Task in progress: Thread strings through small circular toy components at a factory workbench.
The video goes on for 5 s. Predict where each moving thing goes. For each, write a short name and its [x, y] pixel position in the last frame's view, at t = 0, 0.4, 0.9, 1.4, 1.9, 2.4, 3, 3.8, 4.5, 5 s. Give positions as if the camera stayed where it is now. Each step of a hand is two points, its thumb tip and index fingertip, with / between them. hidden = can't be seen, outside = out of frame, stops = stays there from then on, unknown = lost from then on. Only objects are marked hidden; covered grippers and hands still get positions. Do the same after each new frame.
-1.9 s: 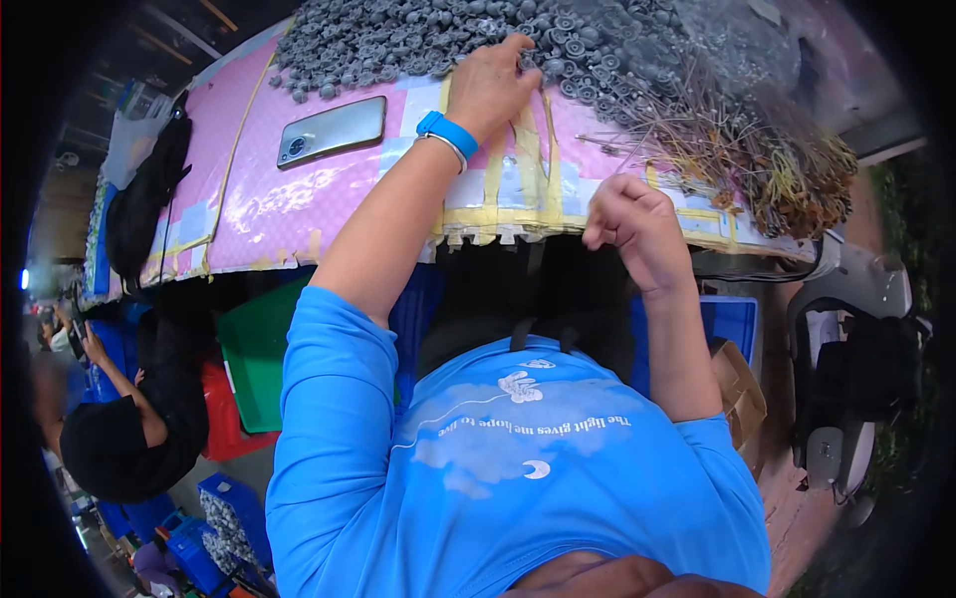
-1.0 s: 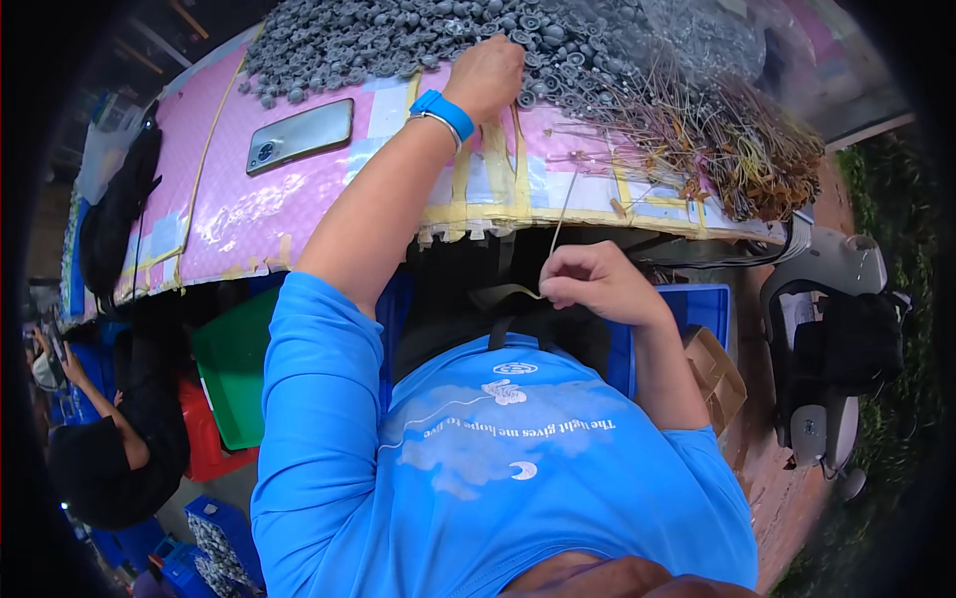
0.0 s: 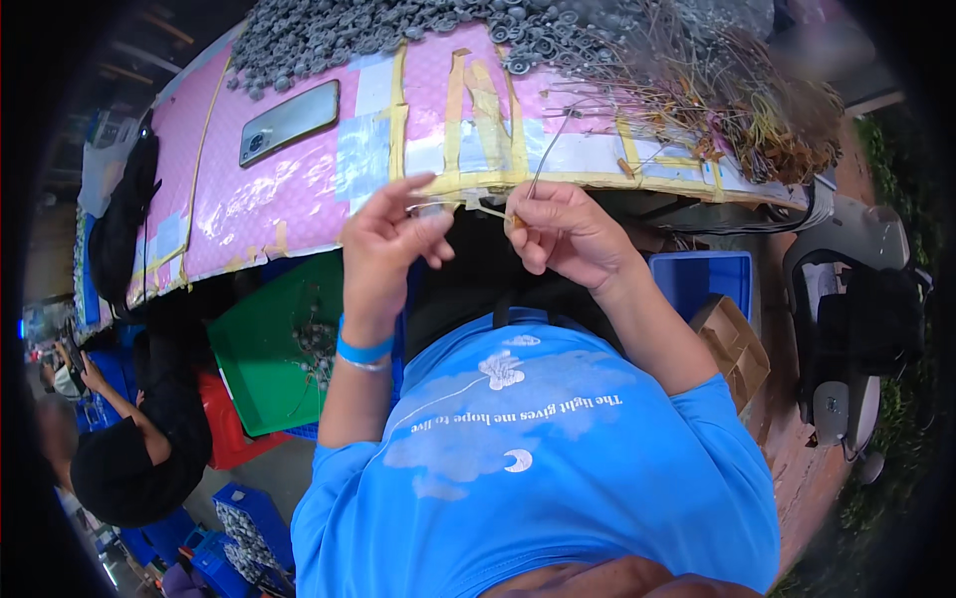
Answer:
yellow and gray string: [515, 218] [491, 235] [500, 226] [498, 227] [523, 228] [523, 234] [545, 234] [525, 248] hidden hidden
gray circular toy base: [430, 212] [457, 211] [478, 185] [472, 193] [515, 235] [501, 241] [479, 257] [483, 242] [474, 222] [491, 212]
gray domed toy cap: hidden hidden hidden hidden hidden hidden hidden [534, 80] [485, 217] [500, 206]
left hand: [444, 218]/[432, 181] [461, 222]/[452, 179] [475, 200]/[472, 162] [448, 183]/[462, 167] [505, 223]/[515, 205] [489, 232]/[499, 211] [492, 281]/[484, 230] [494, 261]/[482, 217] [487, 243]/[471, 200] [485, 232]/[489, 182]
right hand: [520, 206]/[510, 213] [493, 222]/[494, 229] [507, 207]/[491, 216] [494, 232]/[478, 237] [524, 189]/[495, 177] [512, 194]/[494, 189] [524, 104]/[519, 92] [540, 81]/[545, 73] [502, 230]/[488, 203] [514, 205]/[497, 185]

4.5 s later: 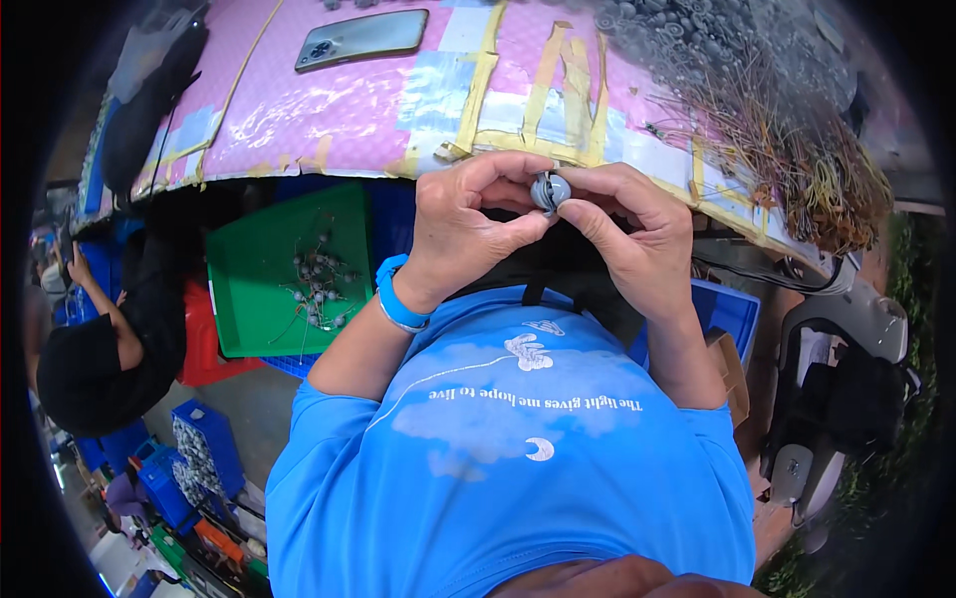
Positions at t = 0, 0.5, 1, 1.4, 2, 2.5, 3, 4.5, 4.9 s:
yellow and gray string: hidden hidden [618, 147] [604, 202] [550, 197] [385, 191] hidden hidden hidden
gray circular toy base: [542, 191] [561, 187] [583, 182] [551, 188] [506, 210] [351, 214] hidden hidden hidden
gray domed toy cap: [557, 190] [573, 184] [593, 169] [567, 188] [521, 209] [364, 209] hidden hidden hidden
yellow and gray string: hidden hidden hidden hidden hidden hidden hidden [654, 187] [603, 178]
gray circular toy base: hidden hidden hidden hidden hidden hidden hidden [566, 91] [582, 126]
left hand: [548, 216]/[546, 168] [548, 204]/[571, 156] [574, 203]/[589, 122] [548, 210]/[550, 178] [506, 237]/[511, 193] [351, 228]/[349, 203] [399, 144]/[399, 110] [591, 103]/[582, 71] [576, 132]/[588, 101]
right hand: [570, 207]/[565, 176] [588, 187]/[574, 162] [617, 173]/[587, 144] [582, 202]/[578, 170] [577, 188]/[559, 176] [543, 203]/[530, 186] [698, 209]/[705, 198] [649, 199]/[648, 185] [616, 180]/[617, 169]

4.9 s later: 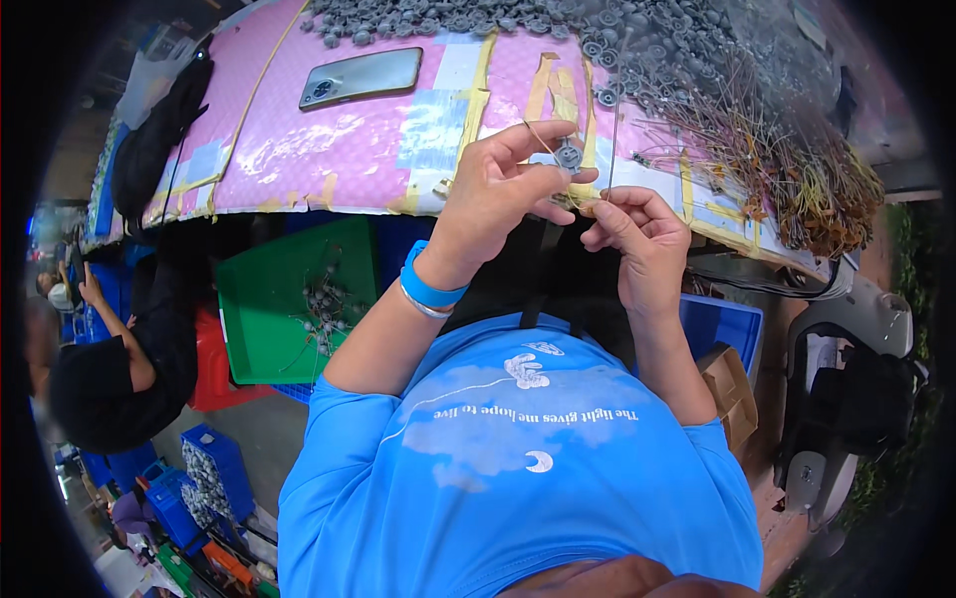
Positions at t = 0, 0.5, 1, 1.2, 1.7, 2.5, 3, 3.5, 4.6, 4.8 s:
yellow and gray string: [592, 205] [593, 211] [570, 264] [580, 284] [599, 266] [597, 253] [604, 249] [602, 256] [594, 272] [596, 280]
gray circular toy base: [568, 157] [556, 167] [579, 211] [588, 241] [585, 220] [549, 211] [551, 215] [547, 224] [545, 214] [546, 223]
gray domed toy cap: hidden hidden hidden hidden hidden [619, 105] [605, 149] [595, 146] [557, 207] [559, 218]
left hand: [561, 164]/[573, 132] [549, 165]/[561, 142] [569, 197]/[586, 179] [582, 223]/[597, 207] [580, 230]/[587, 196] [554, 239]/[554, 190] [559, 236]/[551, 190] [558, 247]/[549, 199] [550, 237]/[544, 188] [548, 243]/[544, 198]
right hand: [604, 205]/[605, 195] [611, 211]/[611, 202] [613, 201]/[610, 174] [599, 201]/[575, 189] [591, 178]/[575, 173] [626, 113]/[613, 97] [633, 150]/[631, 133] [614, 150]/[604, 136] [572, 224]/[567, 195] [569, 235]/[565, 210]

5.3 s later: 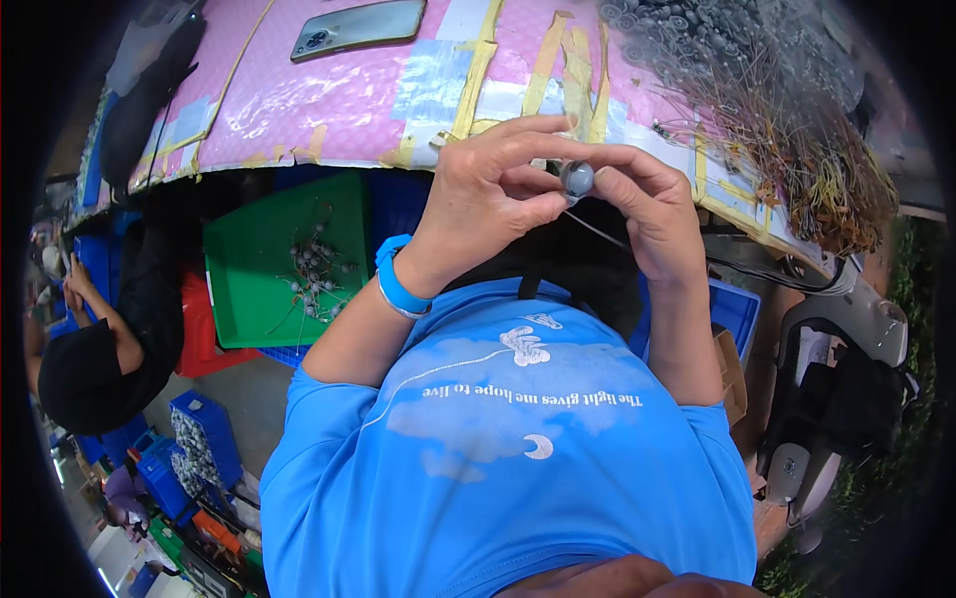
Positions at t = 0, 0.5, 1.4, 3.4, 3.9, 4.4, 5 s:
yellow and gray string: [593, 229] [614, 128] [540, 191] hidden hidden hidden hidden
gray circular toy base: [568, 181] [593, 167] [486, 201] hidden hidden hidden hidden
gray domed toy cap: [580, 178] [602, 153] [501, 197] hidden hidden hidden hidden
yellow and gray string: hidden hidden hidden [774, 142] [709, 147] [676, 153] [592, 172]
left hand: [554, 199]/[573, 149] [593, 200]/[594, 123] [489, 219]/[492, 183] [608, 21]/[600, 6] [588, 7]/outside [592, 117]/[593, 100] [559, 130]/[573, 99]
right hand: [593, 177]/[578, 157] [622, 153]/[591, 131] [522, 208]/[510, 174] [778, 153]/[783, 145] [699, 155]/[692, 157] [662, 154]/[656, 155] [597, 168]/[598, 172]

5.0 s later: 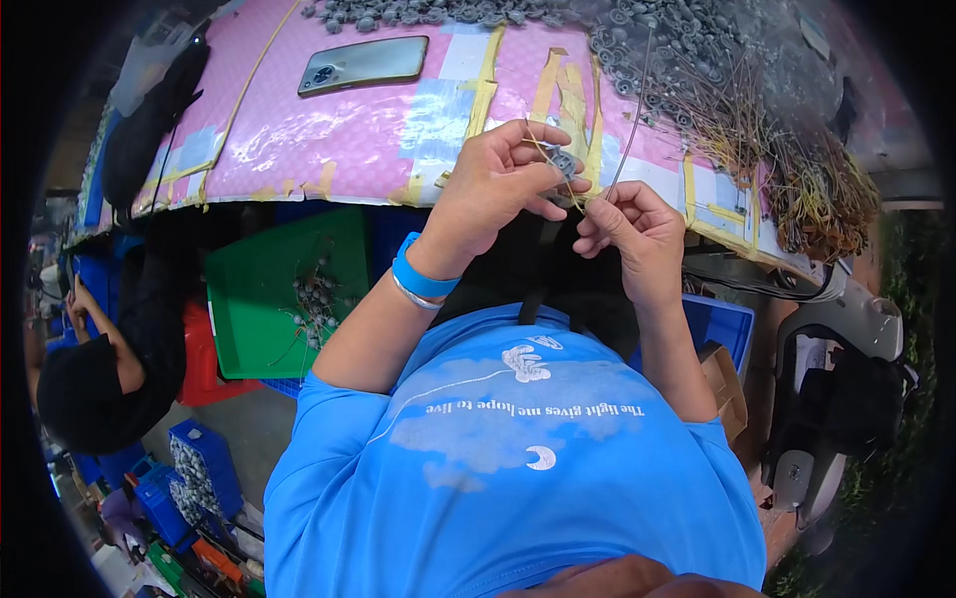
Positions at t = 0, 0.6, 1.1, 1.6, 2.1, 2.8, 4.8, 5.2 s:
yellow and gray string: [590, 206] [580, 275] [589, 231] [584, 264] [577, 228] [565, 178] [510, 184] [502, 268]
gray circular toy base: [562, 163] [586, 223] [581, 215] [562, 189] [559, 176] [555, 199] [477, 214] [471, 216]
gray domed toy cap: hidden hidden hidden hidden hidden [573, 193] [491, 207] [485, 209]
left hand: [560, 168]/[571, 137] [573, 214]/[598, 201] [576, 196]/[587, 179] [570, 219]/[570, 162] [571, 200]/[565, 157] [563, 226]/[556, 167] [483, 231]/[477, 203] [477, 234]/[472, 205]
right hand: [594, 202]/[595, 205] [600, 175]/[578, 172] [606, 166]/[585, 167] [599, 127]/[594, 115] [610, 112]/[613, 106] [588, 208]/[585, 180] [532, 200]/[523, 191] [520, 197]/[518, 186]

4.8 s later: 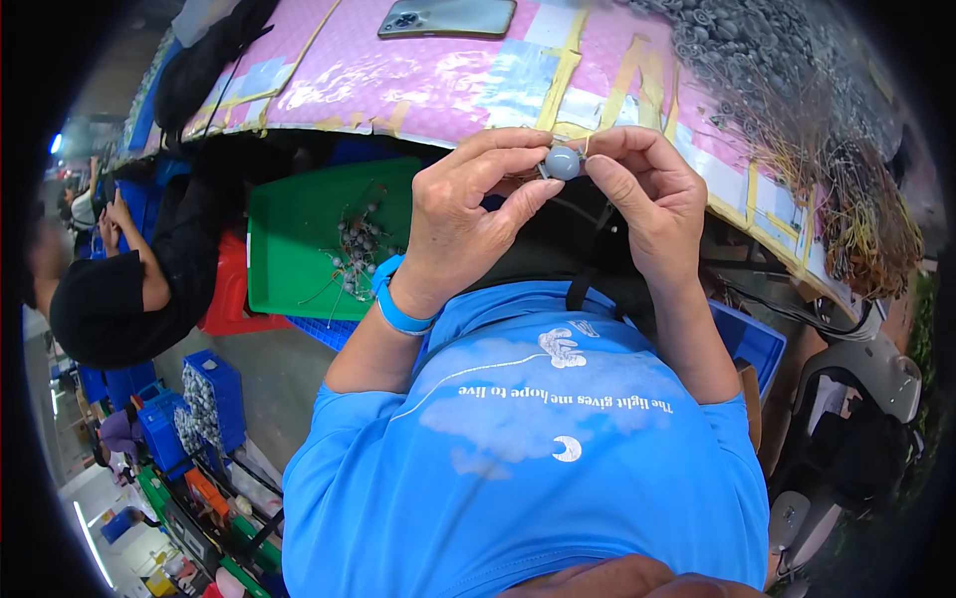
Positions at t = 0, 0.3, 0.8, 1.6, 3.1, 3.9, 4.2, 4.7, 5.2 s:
yellow and gray string: [586, 144] [564, 225] [596, 155] [555, 176] hidden hidden hidden hidden hidden
gray circular toy base: [548, 167] [541, 169] [552, 176] [507, 196] hidden hidden hidden hidden hidden
gray domed toy cap: [563, 163] [557, 164] [567, 173] [523, 192] hidden hidden hidden hidden hidden
gray circular toy base: hidden hidden hidden hidden hidden outside [650, 152] [603, 180] [653, 174]
yellow and gray string: hidden hidden hidden hidden hidden [802, 204] [786, 219] [773, 205] [677, 200]
left hand: [551, 186]/[550, 157] [544, 188]/[545, 157] [557, 192]/[554, 162] [509, 211]/[502, 178] [398, 35]/[400, 21] outside [651, 145]/[660, 137] [607, 183]/[616, 160] [650, 185]/[665, 154]
right hand: [605, 162]/[597, 153] [593, 159]/[591, 149] [609, 156]/[598, 142] [543, 193]/[527, 172] [666, 166]/[643, 137] [800, 214]/[807, 209] [786, 227]/[791, 226] [771, 213]/[770, 225] [692, 188]/[686, 195]

